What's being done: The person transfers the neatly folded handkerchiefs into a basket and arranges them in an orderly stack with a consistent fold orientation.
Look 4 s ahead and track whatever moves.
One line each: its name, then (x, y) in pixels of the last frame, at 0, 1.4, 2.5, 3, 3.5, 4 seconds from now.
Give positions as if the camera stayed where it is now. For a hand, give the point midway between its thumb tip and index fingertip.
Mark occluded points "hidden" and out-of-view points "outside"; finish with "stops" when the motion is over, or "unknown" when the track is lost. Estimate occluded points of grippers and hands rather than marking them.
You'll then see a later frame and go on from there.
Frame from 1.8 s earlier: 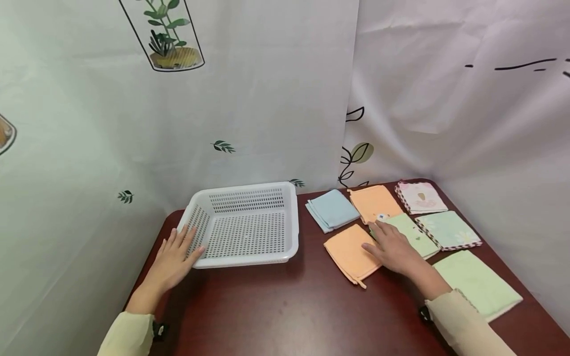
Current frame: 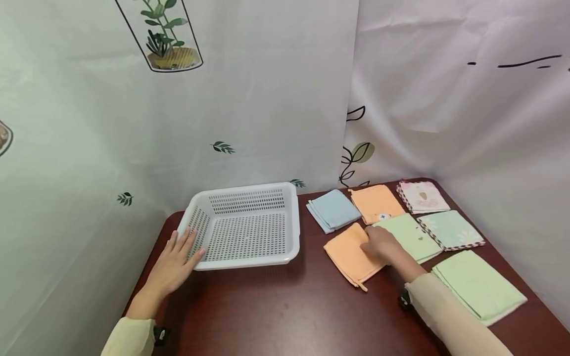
plain orange folded handkerchief: (354, 253) (355, 240) (347, 227) (339, 219) (329, 211) (314, 203)
right hand: (364, 245) (357, 229) (350, 214) (341, 207) (331, 198) (318, 188)

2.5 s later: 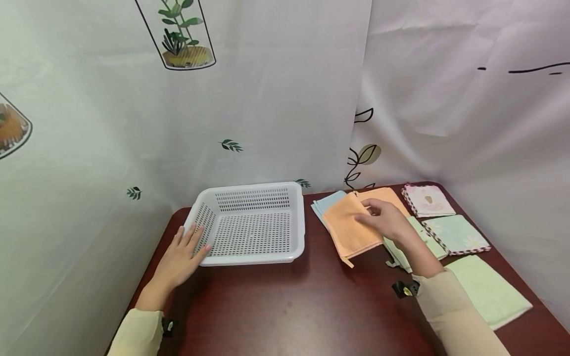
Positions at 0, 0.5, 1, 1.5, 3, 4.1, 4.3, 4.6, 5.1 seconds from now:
plain orange folded handkerchief: (353, 226) (345, 218) (335, 210) (321, 201) (287, 196) (268, 204) (263, 204) (260, 205) (255, 213)
right hand: (355, 214) (347, 207) (337, 198) (324, 187) (290, 182) (270, 191) (266, 192) (261, 194) (257, 201)

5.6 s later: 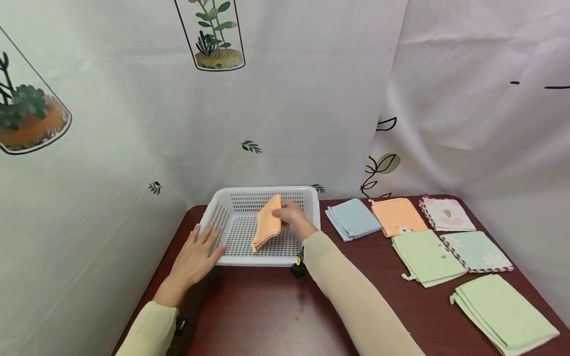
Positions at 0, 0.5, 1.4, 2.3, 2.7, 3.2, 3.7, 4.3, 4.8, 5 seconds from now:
plain orange folded handkerchief: (268, 222) (267, 225) (274, 233) stops
right hand: (268, 212) (269, 217) (282, 218) (289, 193) (300, 186) (314, 185) (328, 186) (345, 193) (356, 197) (359, 199)

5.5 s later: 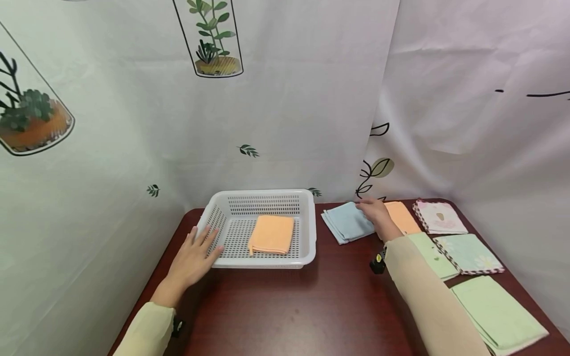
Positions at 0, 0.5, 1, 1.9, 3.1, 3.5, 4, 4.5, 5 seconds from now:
light blue folded handkerchief: (348, 222) (348, 222) (348, 222) (340, 221) (340, 217) (343, 217) (340, 215) (337, 212) (335, 210)
right hand: (356, 204) (360, 206) (359, 209) (357, 219) (350, 214) (350, 209) (351, 206) (349, 203) (349, 198)

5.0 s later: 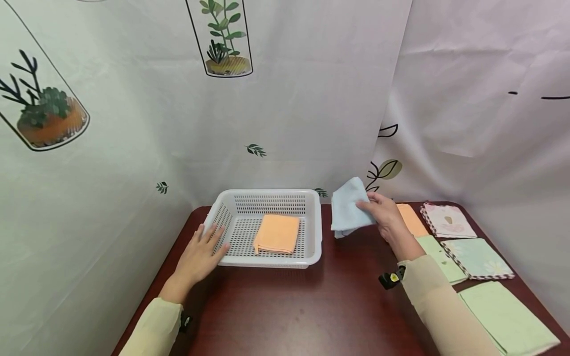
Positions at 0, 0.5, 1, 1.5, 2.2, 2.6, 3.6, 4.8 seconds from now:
light blue folded handkerchief: (352, 207) (349, 202) (344, 196) (337, 192) (321, 189) (312, 190) (299, 196) (291, 206)
right hand: (356, 199) (354, 194) (348, 188) (342, 185) (326, 181) (318, 181) (304, 187) (294, 197)

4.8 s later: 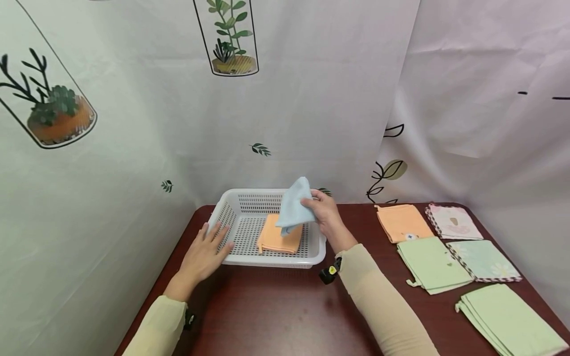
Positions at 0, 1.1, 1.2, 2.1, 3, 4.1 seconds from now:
light blue folded handkerchief: (296, 206) (285, 210) (284, 210) (277, 213) (271, 213) (273, 227)
right hand: (299, 197) (288, 203) (288, 203) (279, 205) (273, 206) (283, 220)

